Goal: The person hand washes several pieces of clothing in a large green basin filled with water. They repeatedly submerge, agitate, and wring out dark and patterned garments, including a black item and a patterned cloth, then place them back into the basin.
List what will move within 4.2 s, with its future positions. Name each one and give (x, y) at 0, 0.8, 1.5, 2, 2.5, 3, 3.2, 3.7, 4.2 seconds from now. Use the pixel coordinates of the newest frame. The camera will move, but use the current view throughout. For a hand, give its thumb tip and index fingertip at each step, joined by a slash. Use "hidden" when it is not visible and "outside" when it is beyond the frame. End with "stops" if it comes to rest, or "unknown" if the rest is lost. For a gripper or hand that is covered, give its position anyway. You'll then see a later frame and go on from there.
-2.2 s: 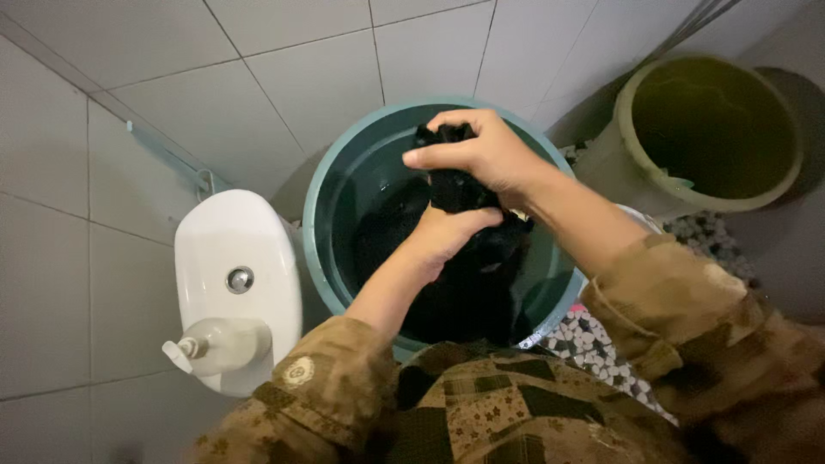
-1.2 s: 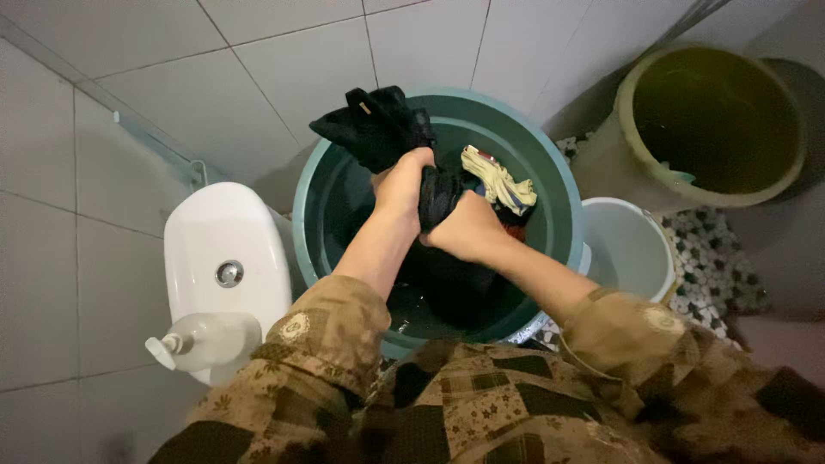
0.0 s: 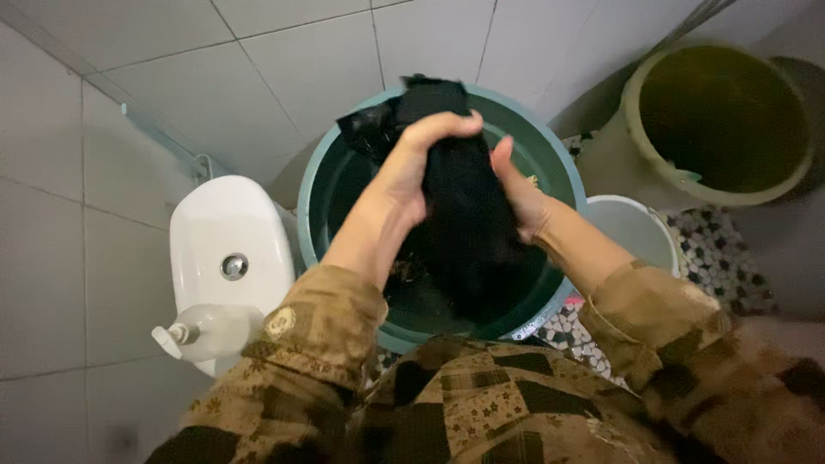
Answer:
black garment: (458, 193) (463, 190) (452, 233) (434, 210) (460, 187) (430, 186) (438, 221) (436, 218) (451, 195)
left hand: (464, 127)/(482, 138) (423, 165)/(458, 176) (462, 167)/(474, 165) (427, 164)/(429, 166) (458, 204)/(481, 197) (468, 209)/(468, 197) (421, 116)/(424, 134) (436, 158)/(433, 174) (482, 223)/(476, 209)
right hand: (500, 135)/(439, 162) (435, 145)/(431, 158) (456, 123)/(426, 157) (431, 227)/(451, 227) (433, 103)/(418, 129) (399, 138)/(402, 172) (427, 192)/(414, 200) (445, 244)/(453, 239) (443, 148)/(442, 158)

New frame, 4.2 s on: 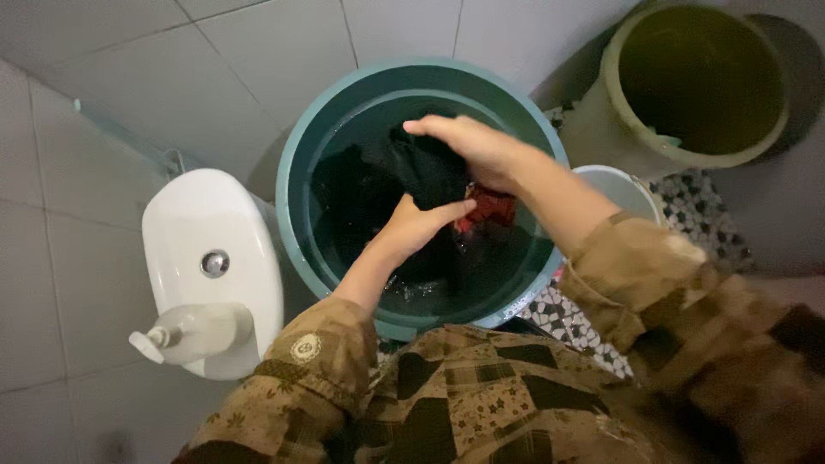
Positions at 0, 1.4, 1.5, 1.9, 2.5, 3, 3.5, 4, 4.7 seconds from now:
black garment: (433, 178) (414, 161) (411, 193) (411, 207) (394, 197) (433, 210) (443, 206) (413, 197) (439, 193)
left hand: (467, 205)/(460, 190) (387, 150)/(422, 162) (423, 147)/(447, 166) (429, 156)/(446, 168) (401, 171)/(421, 172) (430, 164)/(449, 170) (431, 172)/(456, 174) (371, 164)/(426, 162) (431, 151)/(446, 152)
right hand: (421, 128)/(421, 139) (382, 180)/(405, 197) (399, 140)/(413, 160) (411, 164)/(428, 183) (367, 222)/(388, 211) (409, 149)/(440, 171) (439, 158)/(469, 177) (418, 231)/(412, 187) (418, 126)/(442, 140)

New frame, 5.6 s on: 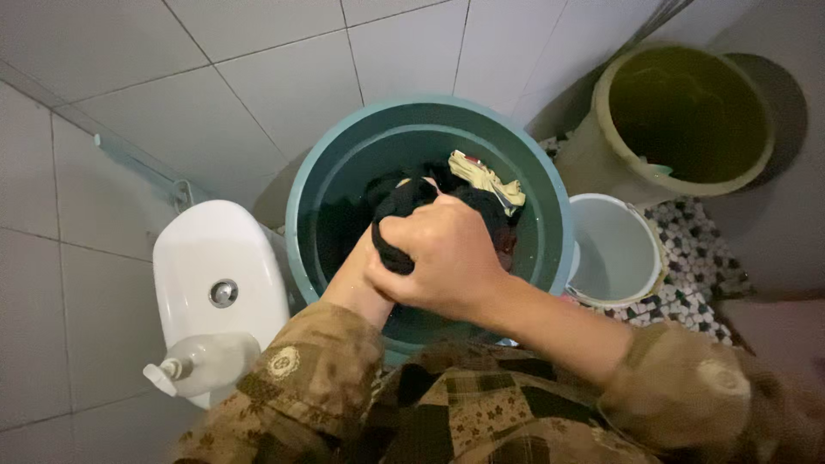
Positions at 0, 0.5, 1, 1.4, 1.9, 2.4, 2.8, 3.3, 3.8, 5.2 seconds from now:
black garment: (402, 213) (419, 220) (445, 226) (408, 216) (423, 234) (404, 227) (438, 246) (430, 227) (404, 245) (463, 252)
left hand: (436, 181)/(448, 181) (419, 171)/(432, 181) (421, 171)/(457, 186) (355, 168)/(400, 169) (427, 189)/(442, 194) (424, 184)/(437, 188) (405, 188)/(428, 199) (394, 214)/(431, 231) (416, 190)/(434, 197) (428, 181)/(454, 177)
right hand: (392, 249)/(424, 244) (414, 231)/(443, 238) (448, 234)/(449, 198) (418, 235)/(421, 229) (414, 192)/(444, 213) (400, 256)/(424, 259) (462, 222)/(453, 215) (448, 246)/(442, 207) (439, 265)/(416, 240) (448, 196)/(431, 203)

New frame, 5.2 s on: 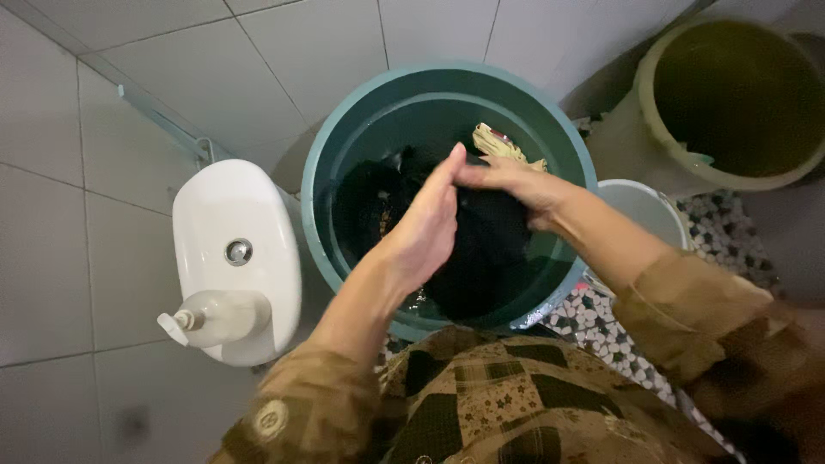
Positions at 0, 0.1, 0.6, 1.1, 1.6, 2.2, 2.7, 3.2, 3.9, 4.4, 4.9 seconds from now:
black garment: (483, 232) (473, 237) (417, 231) (402, 224) (454, 217) (470, 188) (432, 215) (451, 169) (468, 211) (434, 216) (446, 210)
left hand: (453, 154)/(479, 154) (447, 169)/(456, 177) (424, 199)/(439, 181) (430, 176)/(443, 177) (463, 193)/(478, 197) (351, 171)/(429, 208) (393, 185)/(425, 178) (452, 168)/(433, 143) (464, 184)/(463, 153) (374, 141)/(378, 146) (381, 163)/(376, 159)
right hand: (472, 172)/(453, 180) (468, 198)/(459, 186) (437, 269)/(424, 246) (420, 243)/(415, 221) (516, 171)/(475, 199) (463, 175)/(457, 178) (445, 205)/(456, 191) (492, 230)/(473, 185) (478, 169)/(467, 147) (499, 220)/(478, 184) (508, 146)/(512, 129)

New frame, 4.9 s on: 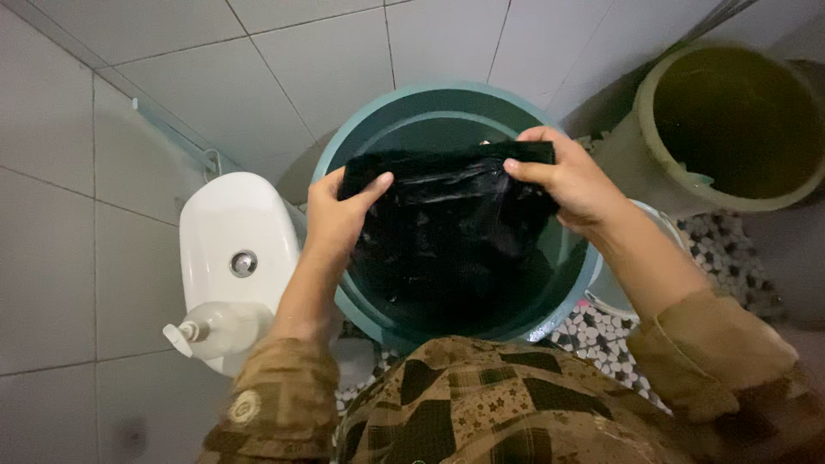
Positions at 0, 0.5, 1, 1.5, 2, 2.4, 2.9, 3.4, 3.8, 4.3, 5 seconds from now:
black garment: (449, 226) (415, 217) (454, 253) (444, 248) (443, 251) (457, 244) (519, 251) (476, 263) (473, 257) (494, 252) (489, 286)
black and gold patterned cloth: hidden hidden hidden hidden hidden hidden (419, 208) (419, 208) (408, 189) (410, 197) (402, 203)
left hand: (386, 179)/(382, 175) (381, 143)/(412, 164) (424, 150)/(439, 156) (440, 160)/(457, 171) (432, 146)/(448, 160) (377, 160)/(429, 180) (401, 234)/(413, 246) (401, 248)/(387, 253) (416, 230)/(387, 212) (404, 219)/(397, 223) (404, 242)/(409, 225)
right hand: (510, 165)/(513, 149) (395, 197)/(414, 201) (418, 135)/(432, 154) (442, 133)/(451, 157) (432, 135)/(443, 155) (443, 230)/(439, 186) (549, 208)/(557, 206) (444, 272)/(449, 238) (443, 287)/(449, 244) (490, 266)/(464, 243) (414, 242)/(407, 221)

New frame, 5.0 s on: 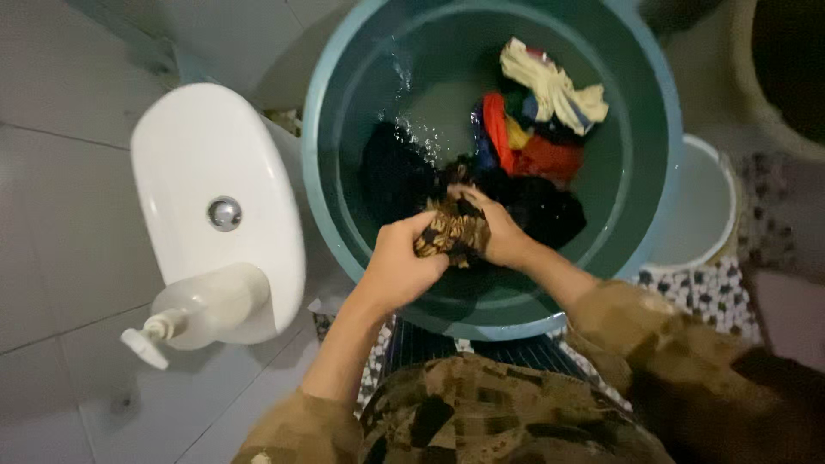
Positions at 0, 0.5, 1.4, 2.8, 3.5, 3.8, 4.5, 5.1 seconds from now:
black and gold patterned cloth: (454, 226) (557, 339) (536, 320) (496, 340) (622, 288) (597, 291) (593, 378) (600, 315)
left hand: (443, 259)/(451, 231) (483, 298)/(449, 242) (449, 262)/(430, 245) (486, 270)/(502, 238) (470, 152)/(456, 162) (546, 280)/(499, 232) (530, 257)/(524, 247) (481, 221)/(447, 203)
right hand: (447, 234)/(440, 203) (516, 234)/(545, 192) (570, 254)/(576, 213) (512, 258)/(512, 236) (641, 188)/(595, 186) (642, 161)/(579, 157) (573, 273)/(545, 259) (640, 221)/(610, 218)

